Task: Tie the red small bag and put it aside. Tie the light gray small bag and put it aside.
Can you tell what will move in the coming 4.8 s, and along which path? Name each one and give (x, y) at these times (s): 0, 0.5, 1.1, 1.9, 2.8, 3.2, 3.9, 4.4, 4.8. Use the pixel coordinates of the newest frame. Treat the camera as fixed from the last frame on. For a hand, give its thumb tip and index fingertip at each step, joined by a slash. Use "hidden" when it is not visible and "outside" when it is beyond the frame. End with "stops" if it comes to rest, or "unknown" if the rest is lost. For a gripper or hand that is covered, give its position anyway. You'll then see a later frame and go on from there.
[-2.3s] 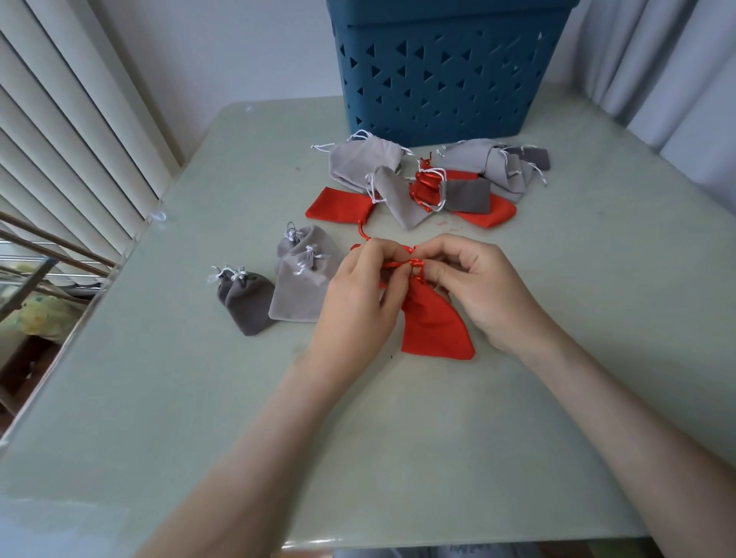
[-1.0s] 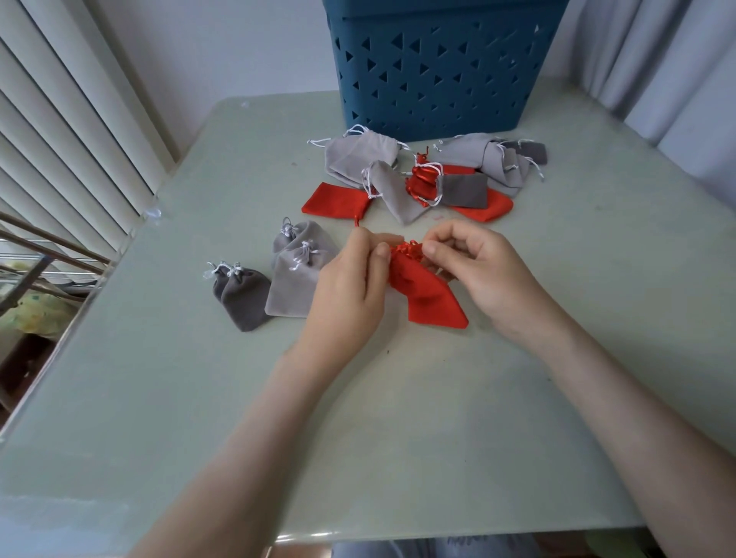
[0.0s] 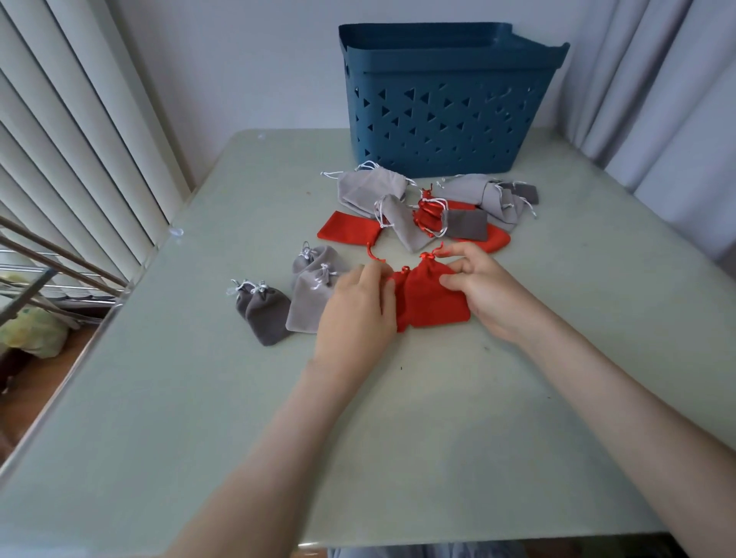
red drawstring pouch: (436, 296) (407, 305) (442, 285) stops
light gray drawstring pouch: (404, 224) (404, 224) (404, 205) (423, 303) (434, 337) (425, 350) (450, 397) (451, 391) (452, 369)
left hand: (386, 277)/(387, 273) (356, 282)/(366, 269) (402, 271)/(390, 268) (400, 264)/(404, 268) (411, 262)/(433, 290) (384, 263)/(406, 290) (422, 349)/(438, 332) (437, 296)/(455, 331) (423, 289)/(434, 320)
right hand: (439, 284)/(430, 254) (405, 293)/(410, 283) (418, 234)/(412, 237) (465, 295)/(442, 287) (465, 247)/(432, 256) (462, 268)/(442, 293) (421, 326)/(426, 324) (416, 294)/(420, 288) (435, 263)/(442, 276)

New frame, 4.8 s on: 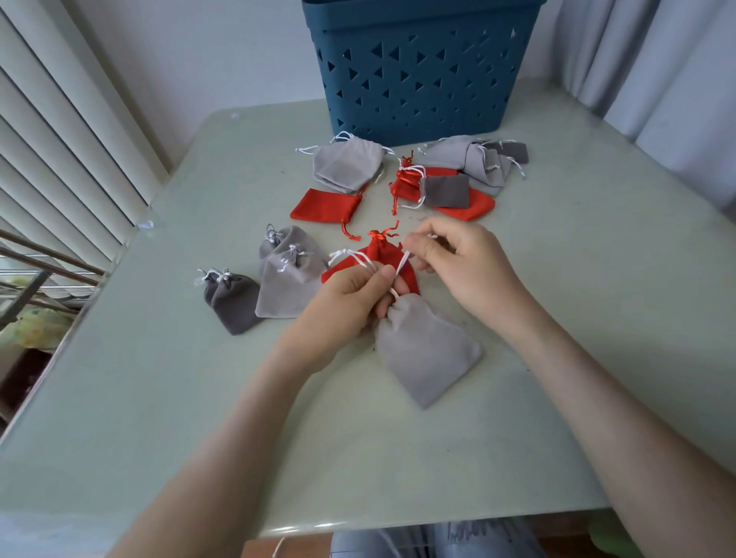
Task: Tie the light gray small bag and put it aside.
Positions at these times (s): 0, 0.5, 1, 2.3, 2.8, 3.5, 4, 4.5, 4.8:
light gray drawstring pouch: (424, 347) (385, 340) (405, 329) (406, 320) (396, 332) (405, 342) (387, 337) (415, 262) (402, 300)
left hand: (392, 265)/(404, 297) (370, 247)/(377, 281) (372, 262)/(364, 262) (374, 256)/(378, 249) (386, 255)/(396, 251) (392, 260)/(392, 266) (385, 255)/(391, 254) (332, 224)/(340, 266) (337, 210)/(352, 252)
right hand: (402, 236)/(408, 249) (386, 280)/(380, 282) (387, 265)/(381, 262) (394, 266)/(386, 242) (397, 281)/(380, 256) (407, 267)/(378, 261) (390, 265)/(380, 270) (446, 208)/(433, 202) (400, 236)/(395, 251)

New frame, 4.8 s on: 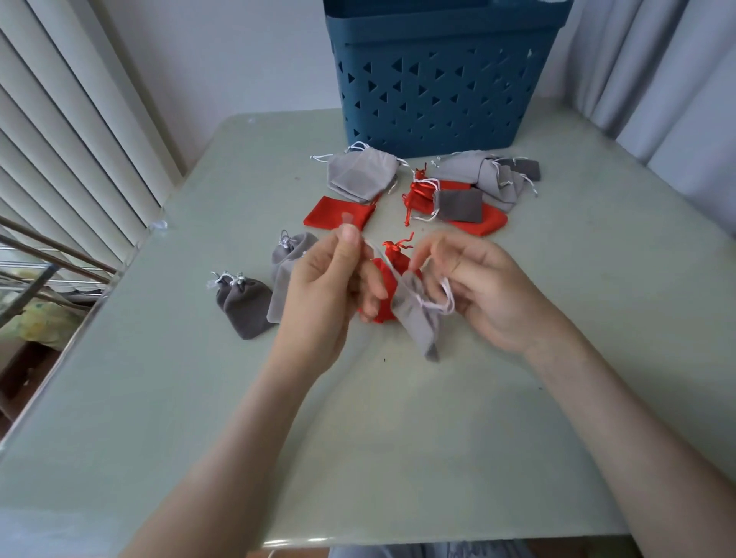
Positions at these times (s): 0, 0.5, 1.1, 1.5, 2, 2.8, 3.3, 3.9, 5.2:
light gray drawstring pouch: (417, 313) (425, 335) (414, 315) (405, 339) (403, 357) (413, 354) (421, 360) (392, 348) (400, 355)
left hand: (358, 220)/(370, 263) (402, 272)/(402, 265) (414, 275)/(420, 292) (388, 270)/(390, 271) (397, 272)/(395, 280) (397, 261)/(395, 308) (412, 290)/(409, 318) (398, 268)/(422, 286) (394, 265)/(407, 286)
right hand: (418, 249)/(412, 263) (435, 234)/(427, 250) (421, 249)/(407, 260) (408, 285)/(415, 299) (401, 291)/(409, 305) (396, 284)/(404, 279) (407, 270)/(410, 267) (409, 298)/(416, 312) (401, 273)/(396, 268)

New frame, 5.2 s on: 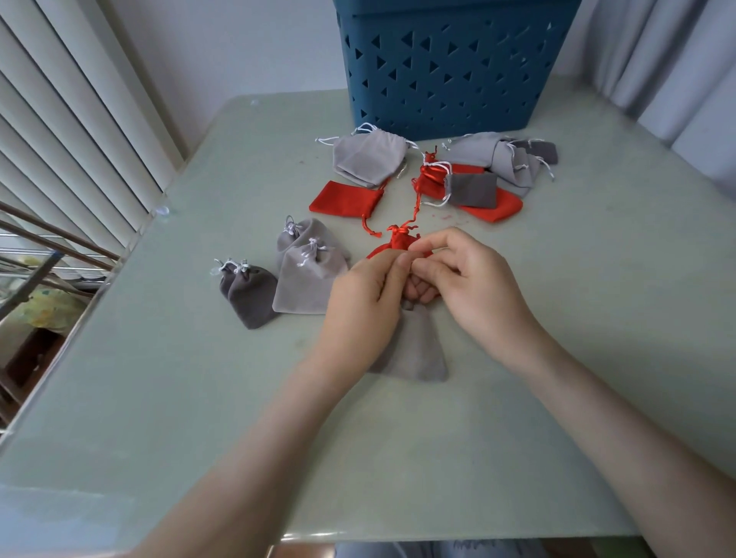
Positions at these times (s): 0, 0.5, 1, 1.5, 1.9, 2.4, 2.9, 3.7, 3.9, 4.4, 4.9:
light gray drawstring pouch: (412, 346) (417, 347) (409, 356) (422, 346) (411, 337) (412, 337) (403, 326) (405, 341) (404, 342) (408, 340) (403, 333)
left hand: (406, 252)/(419, 274) (407, 259)/(416, 238) (397, 252)/(412, 279) (413, 250)/(434, 275) (409, 256)/(424, 263) (405, 252)/(420, 261) (410, 265)/(420, 271) (410, 262)/(422, 268) (407, 262)/(416, 271) (404, 266)/(412, 266) (388, 256)/(393, 256)
right hand: (413, 261)/(407, 255) (413, 268)/(410, 271) (403, 281)/(393, 287) (421, 277)/(416, 294) (416, 266)/(425, 281) (421, 262)/(417, 282) (417, 266)/(421, 275) (425, 268)/(420, 290) (419, 277)/(414, 289) (405, 275)/(408, 278) (418, 261)/(398, 261)

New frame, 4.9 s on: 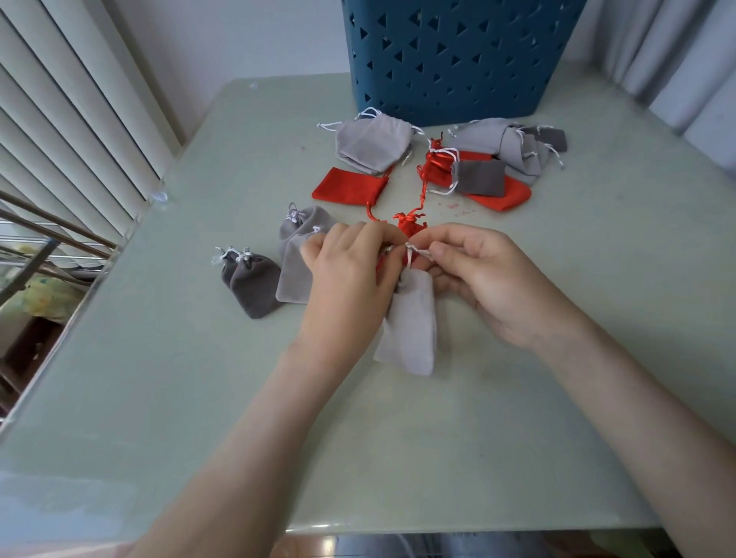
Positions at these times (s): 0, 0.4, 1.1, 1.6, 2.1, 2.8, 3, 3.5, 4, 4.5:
light gray drawstring pouch: (409, 323) (430, 324) (429, 309) (410, 298) (303, 300) (295, 294) stops
light gray drawstring pouch: (374, 139) (374, 139) (374, 139) (374, 139) (374, 139) (372, 141) (370, 140) (410, 152) (403, 283) (406, 293)
left hand: (396, 245)/(400, 244) (407, 238)/(413, 238) (400, 229)/(399, 240) (380, 222)/(383, 245) (316, 207)/(280, 197) (342, 165)/(347, 172) (340, 163)/(348, 172) (350, 93)/(403, 132) (364, 200)/(397, 195) (368, 203)/(407, 223)
right hand: (426, 250)/(406, 250) (416, 249)/(413, 246) (418, 243)/(420, 252) (426, 238)/(417, 246) (425, 188)/(418, 180) (402, 158)/(401, 155) (405, 148)/(405, 144) (439, 154)/(419, 129) (435, 279)/(401, 258) (456, 220)/(435, 237)

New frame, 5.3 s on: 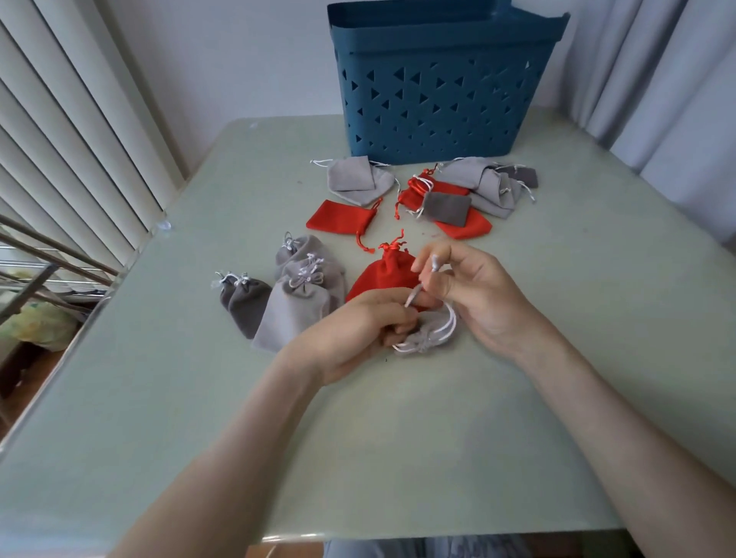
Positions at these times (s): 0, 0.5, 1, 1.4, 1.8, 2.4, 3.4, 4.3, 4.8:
light gray drawstring pouch: (428, 330) (427, 328) (429, 323) (434, 342) (411, 357) (413, 300) (414, 353) (432, 356) (393, 334)
left hand: (423, 322)/(442, 316) (409, 269)/(418, 325) (411, 274)/(412, 311) (390, 266)/(406, 279) (393, 271)/(394, 259) (386, 258)/(378, 278) (398, 270)/(401, 257) (423, 297)/(419, 309) (406, 269)/(416, 283)
right hand: (417, 280)/(428, 275) (411, 266)/(403, 280) (419, 264)/(424, 244) (412, 285)/(417, 292) (409, 284)/(403, 286) (460, 230)/(455, 237) (409, 290)/(411, 293) (406, 274)/(412, 270) (394, 289)/(390, 299)

